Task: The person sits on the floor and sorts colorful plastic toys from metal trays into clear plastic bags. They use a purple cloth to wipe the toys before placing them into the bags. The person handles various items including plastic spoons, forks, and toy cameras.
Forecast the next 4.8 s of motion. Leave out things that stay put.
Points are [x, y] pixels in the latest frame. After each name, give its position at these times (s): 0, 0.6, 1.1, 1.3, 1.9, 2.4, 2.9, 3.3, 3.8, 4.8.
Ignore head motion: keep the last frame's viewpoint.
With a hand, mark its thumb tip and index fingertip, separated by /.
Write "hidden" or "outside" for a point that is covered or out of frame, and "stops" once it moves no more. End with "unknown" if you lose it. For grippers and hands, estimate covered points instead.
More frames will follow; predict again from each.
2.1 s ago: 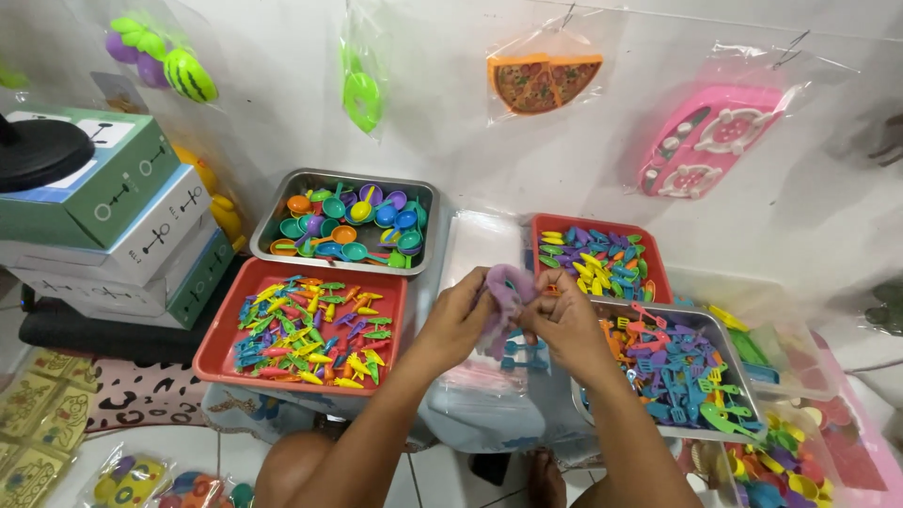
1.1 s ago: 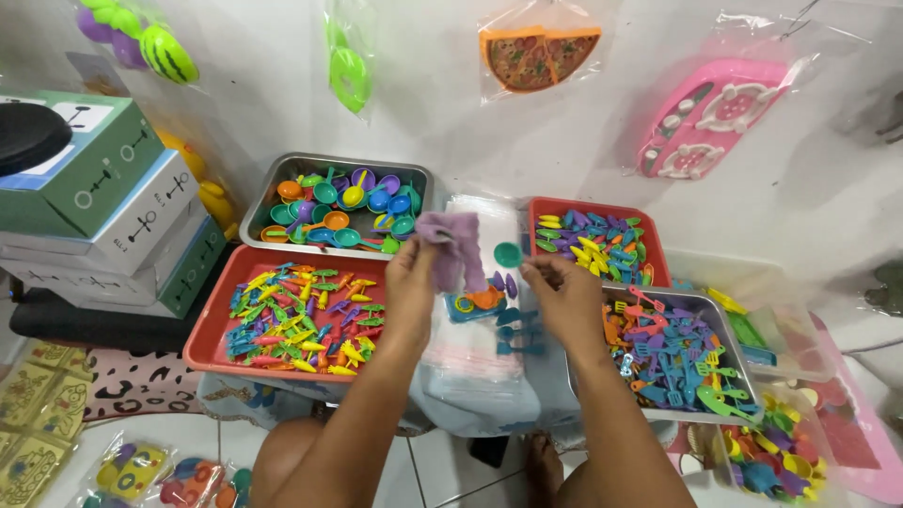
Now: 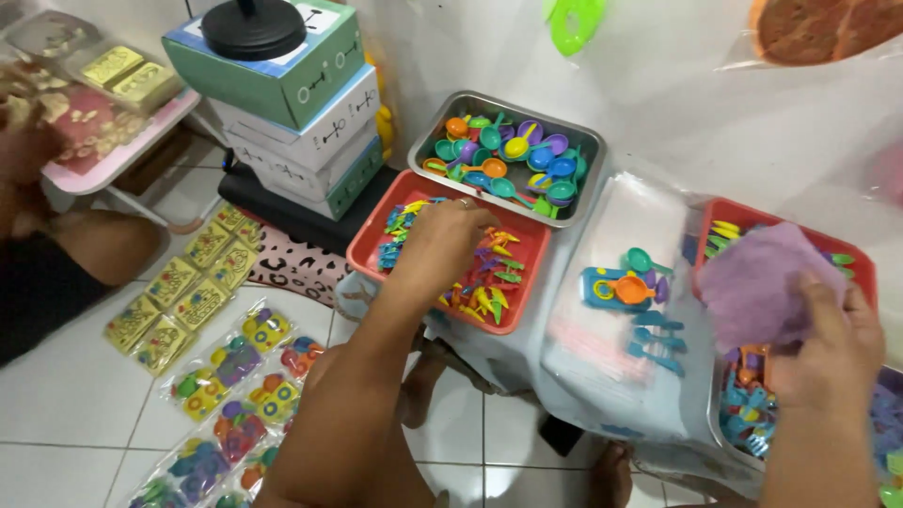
purple cloth: [766, 286] [745, 286] [743, 282] [691, 268] [685, 283] [699, 309] [740, 286] [733, 289] [709, 316] [712, 278]
small purple toy bottle: hidden hidden [551, 224] [620, 252] hidden hidden [686, 282] [688, 291] hidden hidden
left hand: [483, 233]/[495, 226] [500, 262]/[488, 253] [549, 226]/[548, 219] [614, 246]/[611, 238] [675, 293]/[680, 265] [681, 302]/[690, 280] [685, 282]/[679, 258] [693, 297]/[690, 272] [658, 273]/[682, 266] [702, 300]/[694, 279]
right hand: [812, 281]/[820, 271] [786, 284]/[792, 269] [772, 276]/[784, 287] [709, 266]/[709, 273] [693, 299]/[703, 281] [713, 301]/[707, 292] [786, 284]/[762, 287] [776, 280]/[760, 279] [730, 284]/[717, 291] [705, 295]/[722, 271]

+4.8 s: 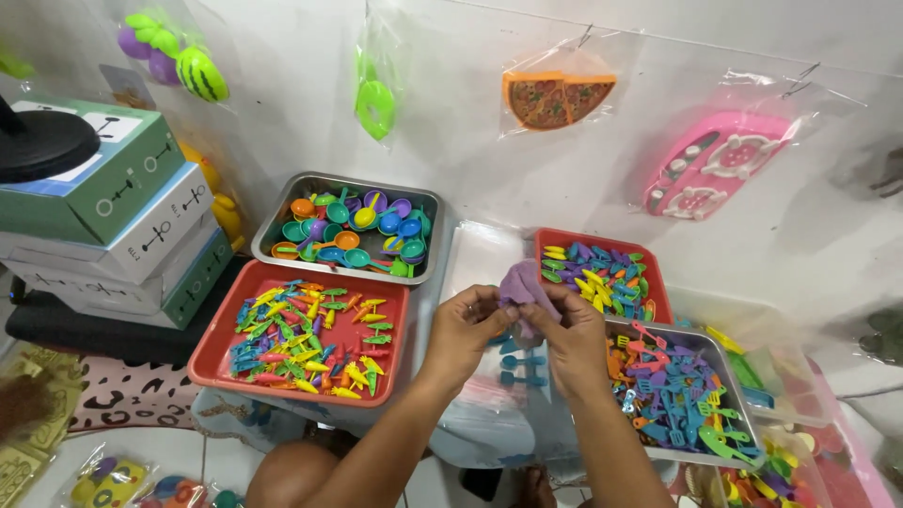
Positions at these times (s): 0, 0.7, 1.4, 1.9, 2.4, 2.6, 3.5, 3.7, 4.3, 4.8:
purple cloth: [525, 292] [526, 301] [559, 301] [526, 319] [497, 322] [537, 301] [526, 247] stops
blue toy stove with yellow rings: [471, 320] [471, 320] [471, 320] [471, 320] [471, 320] [471, 320] [471, 320] [471, 320] [471, 320] [467, 297]
small purple toy bottle: hidden hidden [485, 357] [485, 357] [485, 357] [485, 357] [485, 357] [485, 357] [489, 343] [492, 330]
small purple toy bottle: hidden [521, 303] [491, 335] [470, 356] [470, 356] [470, 356] [470, 356] [470, 356] [470, 356] [477, 330]
blue toy utensils: [522, 363] [522, 363] [522, 363] [522, 363] [522, 363] [522, 363] [522, 363] [504, 345] [506, 323] [508, 302]
orange toy pan: [492, 318] [492, 318] [492, 318] [492, 318] [492, 318] [492, 318] [492, 318] [492, 318] [492, 318] [480, 292]
left hand: [519, 312]/[510, 297] [527, 320]/[512, 304] [493, 321]/[491, 300] [512, 301]/[512, 280] [482, 293]/[492, 281] [462, 282]/[457, 264] [442, 342]/[453, 307] [443, 350]/[456, 315] [445, 348]/[455, 308] [445, 336]/[458, 306]
right hand: [521, 308]/[528, 285] [547, 289]/[535, 319] [593, 288]/[574, 286] [562, 298]/[554, 306] [517, 323]/[517, 305] [564, 290]/[558, 285] [521, 372]/[507, 336] [515, 361]/[506, 336] [484, 357]/[488, 341] [485, 353]/[481, 344]

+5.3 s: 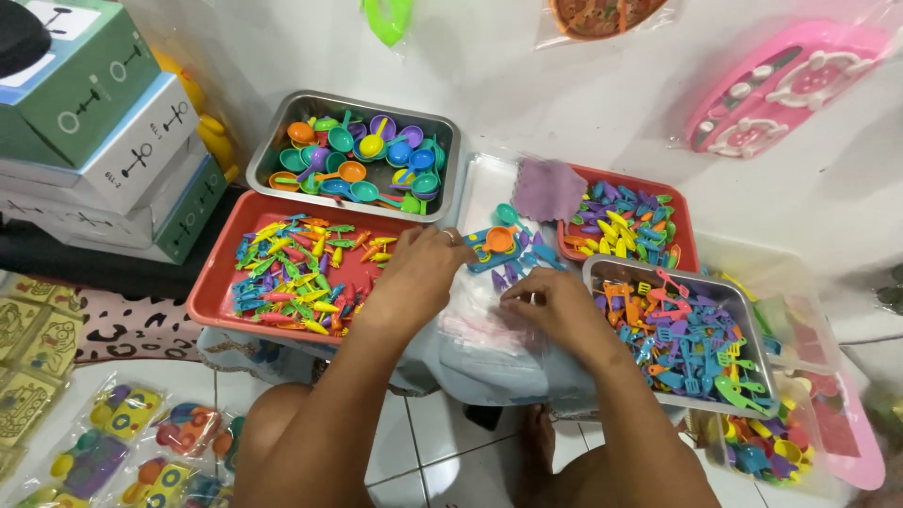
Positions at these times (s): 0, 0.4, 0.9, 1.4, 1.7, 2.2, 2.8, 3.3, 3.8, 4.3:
blue toy stove with yellow rings: [491, 248] [504, 258] [504, 258] [504, 258] [504, 258] [504, 258] [504, 258] [504, 258] [479, 249] [500, 216]
clear plastic bag: [484, 310] [484, 310] [501, 309] [470, 245] [536, 249] [581, 235] [537, 257] [480, 219] [487, 237] [483, 242]
left hand: [441, 280]/[470, 262] [475, 286]/[475, 285] [499, 285]/[502, 282] [443, 190]/[442, 198] [500, 202]/[494, 203] [579, 260]/[589, 226] [541, 249]/[540, 233] [447, 183]/[458, 181] [447, 190]/[456, 187] [449, 192]/[458, 190]
right hand: [511, 310]/[505, 302] [516, 286]/[507, 269] [510, 281]/[499, 268] [513, 261]/[508, 255] [615, 316]/[558, 220] [534, 315]/[593, 223] [555, 277]/[565, 237] [538, 265]/[524, 252] [483, 275]/[479, 231] [513, 200]/[539, 162]

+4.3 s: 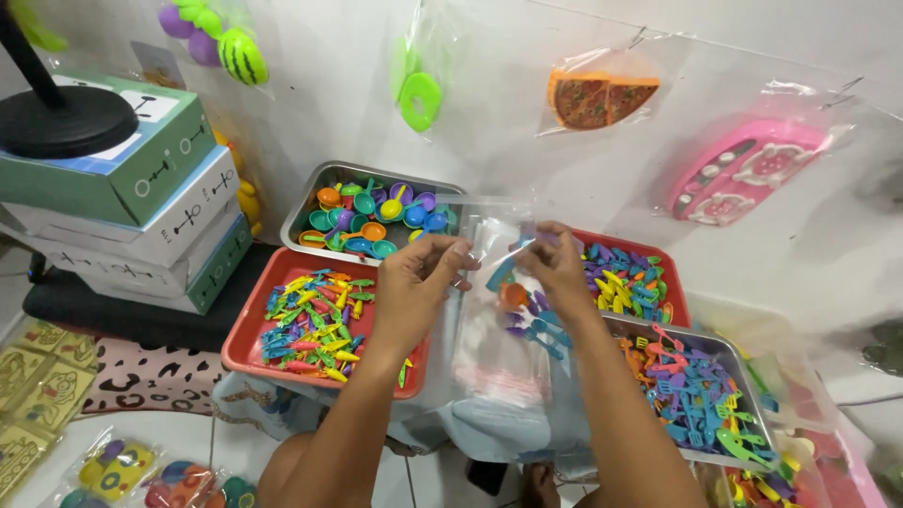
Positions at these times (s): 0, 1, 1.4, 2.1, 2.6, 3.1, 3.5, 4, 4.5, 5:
blue toy stove with yellow rings: [505, 268] [679, 277] [635, 285] [614, 279] [608, 284] [599, 290] [605, 302] [608, 307] [607, 304] [600, 313]
clear plastic bag: [494, 289] [585, 321] [577, 336] [576, 332] [560, 335] [553, 341] [549, 354] [553, 357] [549, 365] [548, 365]
left hand: [465, 247]/[471, 245] [566, 311]/[569, 300] [565, 323]/[567, 309] [568, 318]/[574, 296] [555, 307]/[563, 287] [552, 301]/[563, 292] [557, 307]/[565, 302] [558, 310]/[569, 301] [563, 313]/[570, 299] [560, 307]/[566, 293]
right hand: [516, 254]/[538, 221] [677, 299]/[693, 269] [640, 302]/[652, 271] [627, 296]/[634, 256] [622, 296]/[629, 257] [612, 303]/[616, 266] [622, 307]/[622, 272] [611, 305]/[609, 266] [611, 293]/[606, 270] [601, 298]/[598, 274]

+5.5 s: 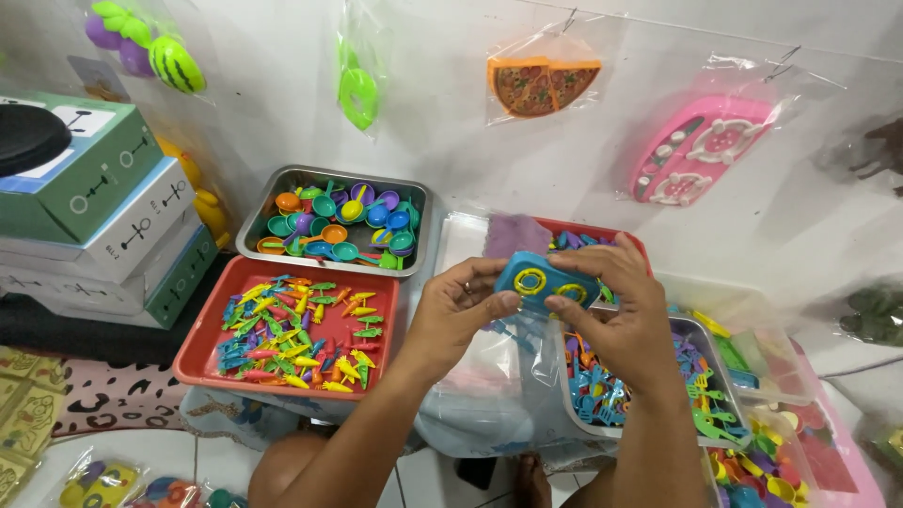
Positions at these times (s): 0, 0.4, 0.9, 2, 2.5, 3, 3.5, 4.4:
blue toy stove with yellow rings: [547, 285] [546, 289] [529, 289] [537, 283] [520, 297] [513, 303] [514, 304] [513, 312]
clear plastic bag: [511, 350] [518, 350] [503, 349] [503, 341] [498, 339] [496, 337] [499, 332] [503, 327]
left hand: [516, 302]/[514, 265] [527, 316]/[525, 282] [525, 318]/[521, 289] [505, 290]/[508, 278] [495, 279]/[502, 264] [503, 280]/[508, 269] [499, 278]/[506, 267] [507, 279]/[509, 266]
right hand: [548, 291]/[551, 260] [552, 284]/[555, 258] [552, 285]/[547, 261] [553, 298]/[555, 258] [541, 304]/[539, 274] [541, 297]/[546, 275] [541, 290]/[540, 276] [536, 301]/[539, 290]

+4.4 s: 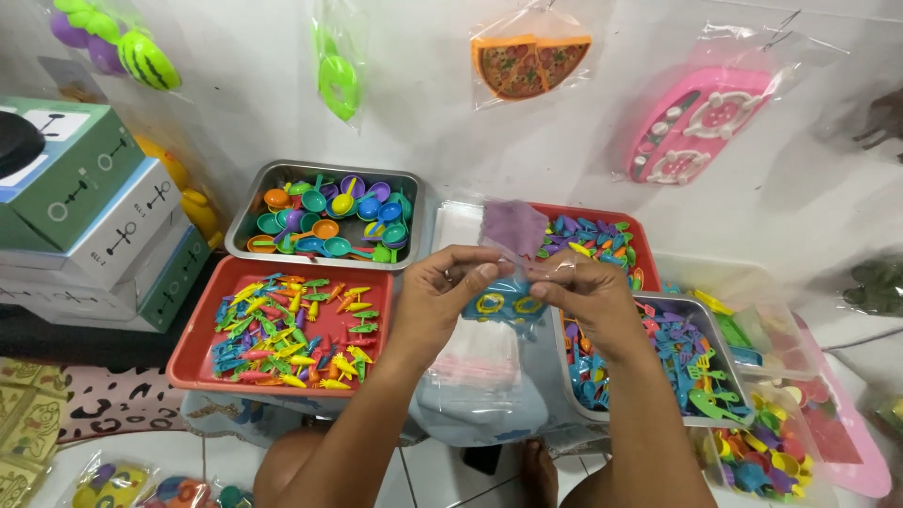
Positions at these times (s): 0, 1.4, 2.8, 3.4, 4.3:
clear plastic bag: [497, 316] [505, 281] [508, 267] stops

